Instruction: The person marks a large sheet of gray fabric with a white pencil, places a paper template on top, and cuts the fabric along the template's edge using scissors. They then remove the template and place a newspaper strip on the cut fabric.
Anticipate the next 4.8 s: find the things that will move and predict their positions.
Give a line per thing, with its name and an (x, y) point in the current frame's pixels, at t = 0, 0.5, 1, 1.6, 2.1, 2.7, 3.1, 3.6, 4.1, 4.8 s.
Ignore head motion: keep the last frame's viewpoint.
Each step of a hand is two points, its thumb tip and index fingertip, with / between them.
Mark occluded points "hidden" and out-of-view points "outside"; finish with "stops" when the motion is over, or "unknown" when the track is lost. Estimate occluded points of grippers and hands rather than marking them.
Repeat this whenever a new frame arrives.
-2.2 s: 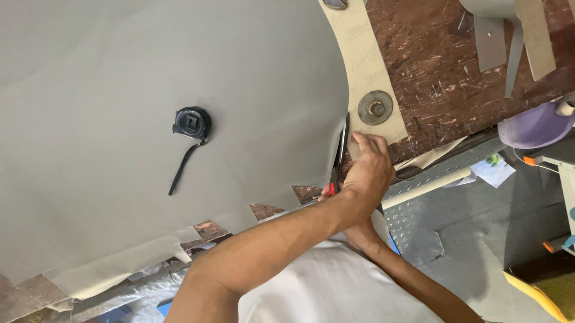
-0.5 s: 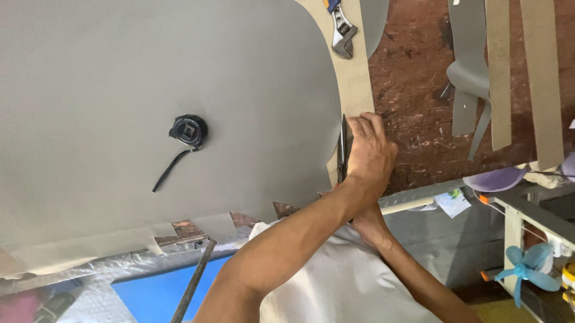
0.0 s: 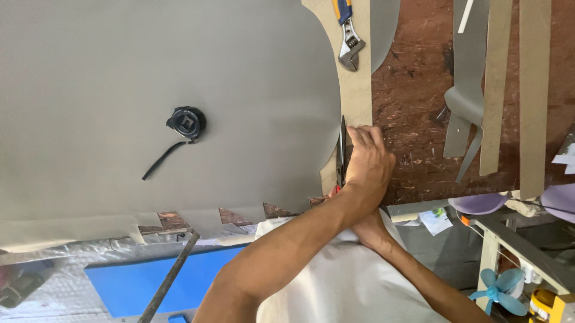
red and black scissors: (341, 160) (345, 151) (349, 143) (353, 132) (351, 123) (354, 130) (354, 124) (356, 111) (356, 95) (359, 74)
left hand: (378, 167)/(373, 150) (377, 166)/(371, 147) (375, 167)/(373, 147) (395, 107)/(390, 76) (374, 64)/(361, 38) (326, 40)/(336, 13) (310, 46)/(328, 24) (310, 43)/(329, 25) (300, 40)/(326, 19) (289, 25)/outside
right hand: (332, 201)/(330, 194) (340, 195)/(339, 185) (341, 185)/(346, 178) (352, 175)/(352, 165) (355, 180)/(351, 170) (345, 165)/(351, 162) (346, 161)/(351, 157) (352, 150)/(356, 145) (358, 136)/(359, 130) (369, 113)/(370, 108)

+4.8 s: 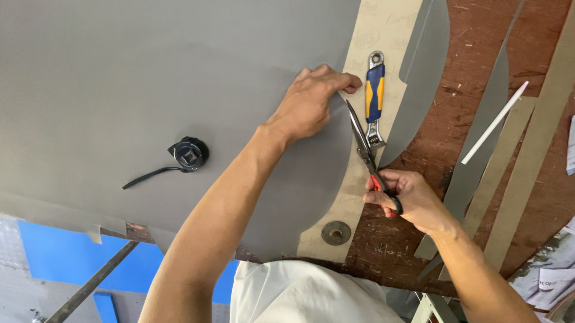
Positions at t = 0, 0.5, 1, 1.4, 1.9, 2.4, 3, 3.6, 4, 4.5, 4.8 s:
red and black scissors: (367, 158) (378, 148) (383, 140) (381, 189) (363, 218) (361, 211) (364, 200) (368, 190) (372, 178) (373, 176) (374, 171)
blue and yellow adjustable wrench: (375, 106) (375, 106) (375, 106) (376, 104) (369, 105) (358, 110) stops
left hand: (320, 97)/(355, 84) (321, 96)/(358, 82) (319, 91)/(356, 78) (364, 122)/(378, 95) (349, 166)/(375, 116) (349, 165)/(371, 114) (349, 166)/(381, 109) (349, 164)/(369, 115) (348, 166)/(381, 104) stops
right hand: (366, 198)/(367, 190) (384, 189)/(383, 179) (390, 179)/(390, 170) (387, 234)/(383, 219) (342, 247)/(351, 237) (337, 239)/(345, 231) (338, 226)/(347, 223) (342, 216)/(351, 215) (345, 204)/(355, 202) (344, 202)/(353, 199) (345, 197)/(355, 195)

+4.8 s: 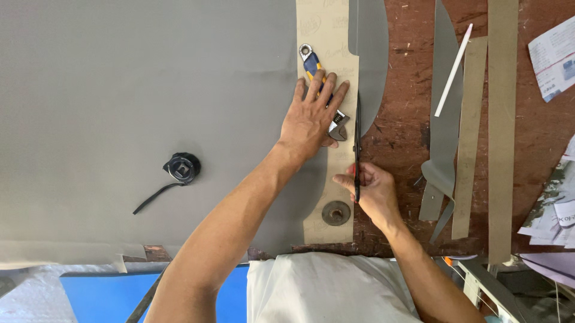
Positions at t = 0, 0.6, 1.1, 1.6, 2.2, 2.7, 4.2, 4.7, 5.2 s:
red and black scissors: (358, 148) (357, 134) (358, 125) (364, 120) (418, 81) (422, 80) (365, 118) (358, 111) (358, 106)
left hand: (332, 148)/(345, 80) (332, 150)/(344, 80) (329, 148)/(342, 79) (331, 150)/(342, 80) (333, 154)/(342, 82) (334, 155)/(342, 84) (327, 70)/(340, 39) (329, 74)/(344, 39) (330, 75)/(345, 39)
right hand: (336, 178)/(346, 175) (337, 164)/(347, 161) (337, 155)/(347, 152) (351, 157)/(354, 154) (440, 114)/(434, 104) (439, 116)/(441, 100) (350, 149)/(356, 145) (337, 142)/(347, 141) (336, 138)/(346, 136)

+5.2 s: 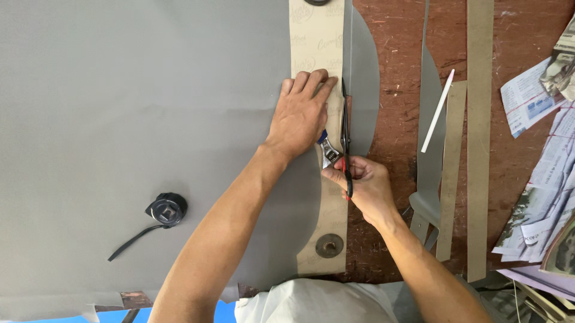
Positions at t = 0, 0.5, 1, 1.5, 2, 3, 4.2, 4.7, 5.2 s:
red and black scissors: (346, 140) (345, 133) (345, 124) (345, 111) (346, 97) (345, 75) (347, 47) (346, 35) (346, 34)
left hand: (319, 110)/(333, 77) (337, 29)/outside outside outside outside outside outside outside outside
right hand: (326, 171)/(335, 168) (324, 164)/(334, 162) (324, 157)/(333, 153) (325, 145)/(332, 139) (325, 129)/(332, 125) (322, 108)/(331, 107) (323, 80)/(332, 81) (322, 68)/(330, 71) (321, 67)/(330, 70)

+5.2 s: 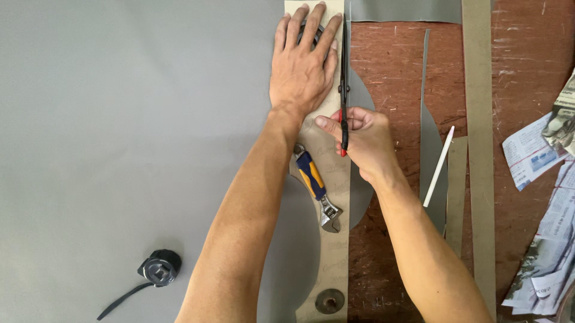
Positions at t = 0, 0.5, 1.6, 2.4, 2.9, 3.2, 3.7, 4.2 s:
red and black scissors: (344, 90) (344, 81) (343, 77) (400, 38) (405, 11) (404, 12) (380, 14) (362, 13)
left hand: (336, 42)/(340, 6) (337, 41)/(343, 3) (333, 42)/(340, 6) (340, 58)/(331, 22) (337, 64)/(332, 28) (336, 64)/(330, 27) (336, 64)/(321, 29) (339, 64)/(323, 30)
right hand: (319, 121)/(328, 122) (318, 112)/(329, 115) (316, 108)/(328, 113) (409, 75)/(404, 71) (430, 47)/(415, 24) (432, 49)/(419, 29) (416, 49)/(411, 28) (402, 46)/(396, 22)

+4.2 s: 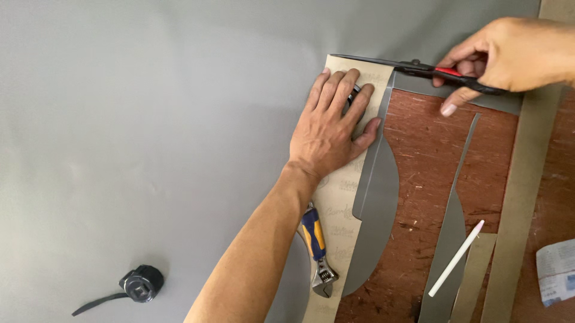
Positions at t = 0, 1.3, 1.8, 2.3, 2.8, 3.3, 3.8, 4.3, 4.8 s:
red and black scissors: (415, 68) (447, 192) outside outside outside outside (305, 290) (298, 266) (299, 262)
blue and yellow adjustable wrench: (317, 249) (317, 249) (317, 249) (319, 226) (333, 226) (341, 244) stops
large gray fabric sheet: (157, 166) (157, 166) (157, 166) (157, 166) (157, 166) (157, 166) (109, 140) (103, 146) (102, 152)
black round bearing weight: (349, 98) (349, 98) (378, 83) (374, 105) stops
left hand: (378, 122)/(370, 85) (366, 111)/(364, 67) (373, 96)/(370, 38) (342, 244)/(352, 215) (350, 259)/(354, 227) (316, 292)/(310, 254) (265, 254)/(258, 220) (258, 257)/(258, 222) (258, 261)/(257, 224)
right hand: (451, 114)/(450, 86) (469, 240)/(467, 217) outside unknown

